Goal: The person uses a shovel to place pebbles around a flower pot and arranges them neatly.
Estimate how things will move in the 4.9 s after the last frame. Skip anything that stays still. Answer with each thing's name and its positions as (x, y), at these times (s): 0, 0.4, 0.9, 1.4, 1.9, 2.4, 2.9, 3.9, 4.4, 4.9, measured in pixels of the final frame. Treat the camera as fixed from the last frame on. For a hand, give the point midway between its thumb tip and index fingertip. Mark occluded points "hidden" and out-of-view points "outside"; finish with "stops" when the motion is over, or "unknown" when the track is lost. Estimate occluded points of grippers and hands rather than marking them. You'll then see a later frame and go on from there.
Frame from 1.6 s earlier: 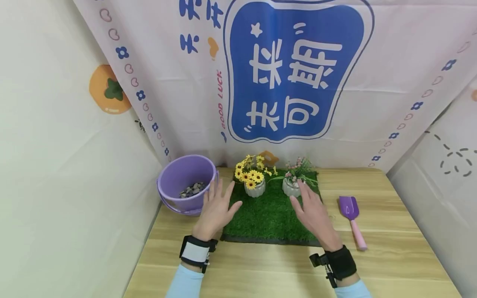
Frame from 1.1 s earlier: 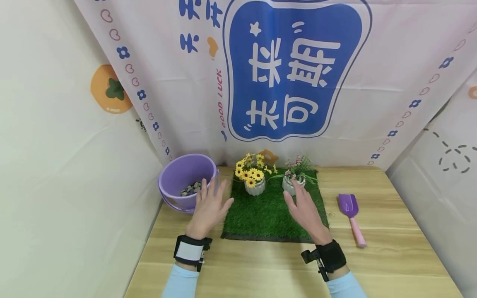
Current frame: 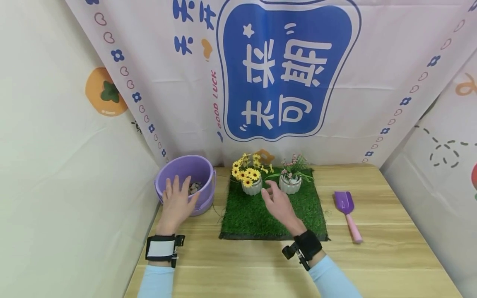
left hand: (187, 184) (174, 182) (164, 182) (154, 182) (154, 186) (155, 187) (155, 189) (154, 189) (158, 193) (163, 198)
right hand: (256, 184) (246, 181) (240, 181) (233, 183) (218, 188) (213, 190) (209, 191) (200, 187) (195, 189) (196, 190)

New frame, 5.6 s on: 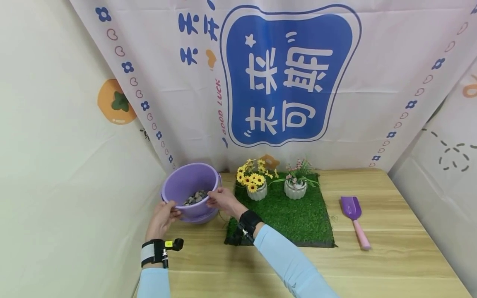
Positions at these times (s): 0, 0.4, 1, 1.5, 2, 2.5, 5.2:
purple bucket of pebbles: (192, 192) (191, 192) (190, 195) (189, 199) (190, 208) (194, 217) (204, 243)
left hand: (169, 204) (172, 203) (168, 204) (166, 211) (164, 218) (166, 227) unknown
right hand: (203, 195) (203, 194) (203, 197) (203, 204) (205, 214) (208, 226) (215, 265)

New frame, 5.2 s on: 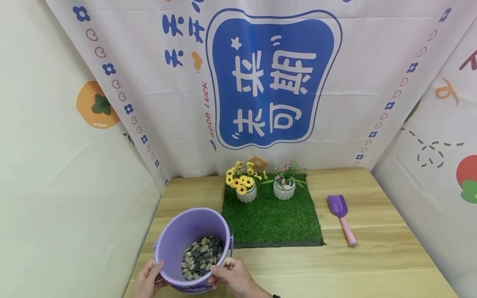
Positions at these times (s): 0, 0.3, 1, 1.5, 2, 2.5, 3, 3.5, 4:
right hand: (205, 271) (205, 270) (215, 273) (240, 252) (262, 232) (275, 224) (285, 220) (296, 220) (305, 218)

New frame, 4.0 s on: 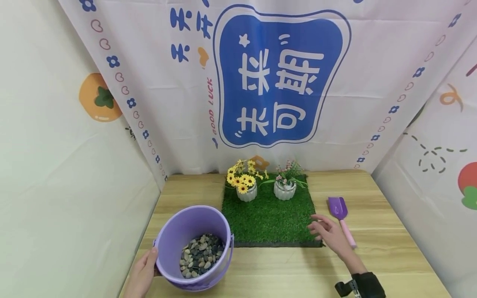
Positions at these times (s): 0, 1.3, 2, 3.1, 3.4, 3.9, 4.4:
right hand: (305, 219) (322, 217) (330, 219) (337, 220) stops

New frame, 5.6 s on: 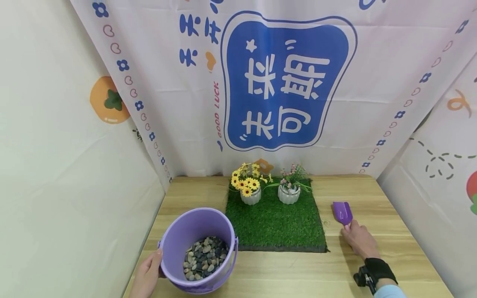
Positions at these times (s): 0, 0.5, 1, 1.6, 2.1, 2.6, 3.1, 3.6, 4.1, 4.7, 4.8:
purple shovel with pink handle: (345, 221) (345, 222) (345, 222) (346, 223) (349, 222) (351, 219) (351, 213) (351, 204) (350, 197) (348, 188) (347, 187)
right hand: (341, 228) (342, 229) (342, 228) (343, 229) (346, 229) (348, 228) (348, 222) (348, 213) (347, 203) (347, 195) (345, 194)

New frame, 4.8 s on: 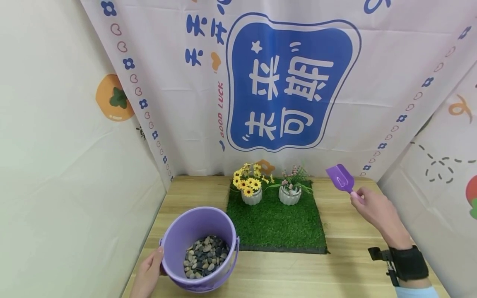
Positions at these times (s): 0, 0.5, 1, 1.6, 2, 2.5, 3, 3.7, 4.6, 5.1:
purple shovel with pink handle: (348, 189) (340, 189) (331, 189) (318, 186) (309, 186) (300, 189) (294, 192) (286, 195) (276, 204) (272, 205)
right hand: (347, 196) (338, 196) (329, 196) (317, 194) (308, 194) (300, 195) (294, 200) (286, 202) (278, 209) (272, 209)

